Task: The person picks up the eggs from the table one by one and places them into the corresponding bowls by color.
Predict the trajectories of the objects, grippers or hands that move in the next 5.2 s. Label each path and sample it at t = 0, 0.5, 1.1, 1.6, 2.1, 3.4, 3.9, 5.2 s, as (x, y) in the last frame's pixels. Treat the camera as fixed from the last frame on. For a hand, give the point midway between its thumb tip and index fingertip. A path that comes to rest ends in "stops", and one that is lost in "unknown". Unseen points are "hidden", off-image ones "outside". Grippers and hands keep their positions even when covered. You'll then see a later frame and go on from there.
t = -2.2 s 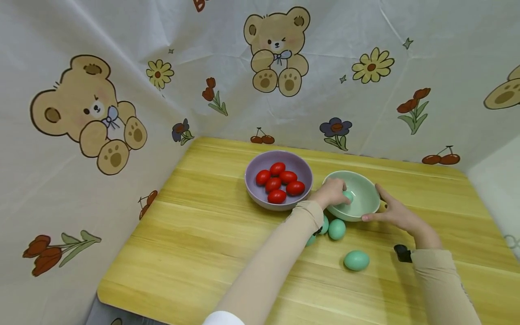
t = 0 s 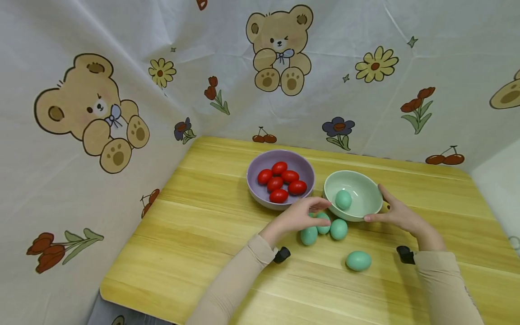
mint green egg: (309, 235) (309, 233) (310, 233) (310, 238) (312, 240) (318, 230) (331, 202) (343, 186)
left hand: (335, 214) (323, 227) (321, 234) (321, 238) (321, 241) (327, 231) (339, 202) (350, 182)

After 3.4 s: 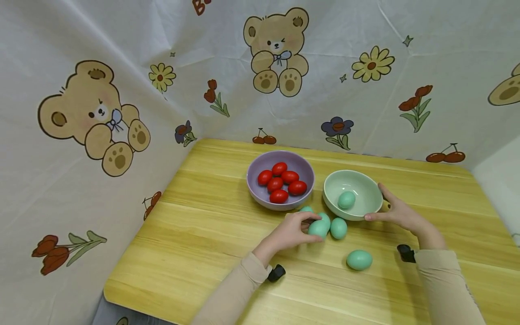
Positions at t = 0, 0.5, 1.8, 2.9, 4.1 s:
mint green egg: (318, 229) (329, 201) (342, 185) (347, 195) (341, 198)
left hand: (327, 230) (338, 201) (349, 181) (352, 194) (353, 195)

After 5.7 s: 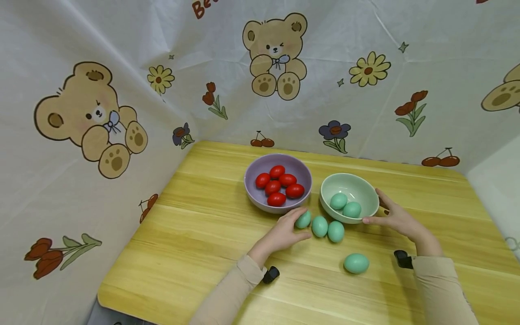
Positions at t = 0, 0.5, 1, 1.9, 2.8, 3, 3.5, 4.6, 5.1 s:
mint green egg: (303, 219) (303, 220) (303, 224) (302, 225) (330, 195) (331, 189) (336, 187) (340, 191) (338, 199)
left hand: (313, 221) (312, 219) (310, 223) (310, 223) (339, 193) (339, 188) (344, 185) (346, 190) (341, 195)

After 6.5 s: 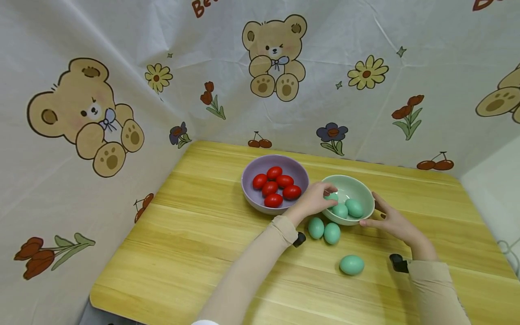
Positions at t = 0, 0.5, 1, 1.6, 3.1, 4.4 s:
mint green egg: (316, 228) (316, 228) (316, 227) (314, 225) (316, 222) (329, 201)
left hand: (342, 196) (330, 205) (324, 223) (321, 226) (322, 221) (334, 199)

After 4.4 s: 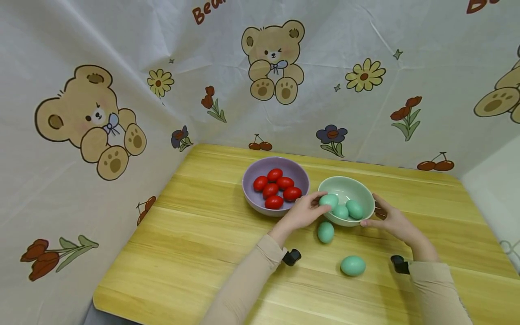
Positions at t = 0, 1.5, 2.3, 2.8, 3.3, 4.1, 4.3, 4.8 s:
mint green egg: (328, 202) (344, 193) (344, 198) stops
left hand: (334, 200) (351, 191) (351, 196) (350, 196) (347, 191) (329, 207) (327, 212) (328, 222)

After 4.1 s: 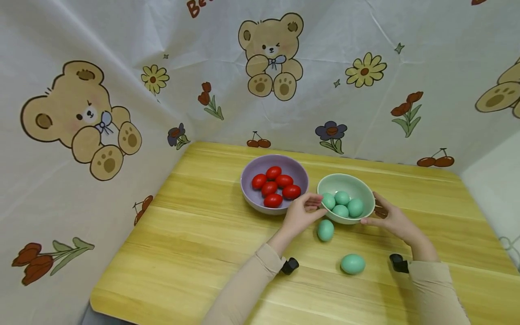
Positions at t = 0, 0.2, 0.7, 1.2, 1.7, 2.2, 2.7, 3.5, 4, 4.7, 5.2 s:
mint green egg: (325, 230) (325, 230) (325, 230) (325, 229) (326, 228) (326, 228) (325, 230) (329, 221) (334, 201) (340, 198) (338, 199)
left hand: (329, 205) (326, 211) (328, 220) (332, 224) (334, 227) (334, 228) (333, 229) (336, 220) (343, 199) stops

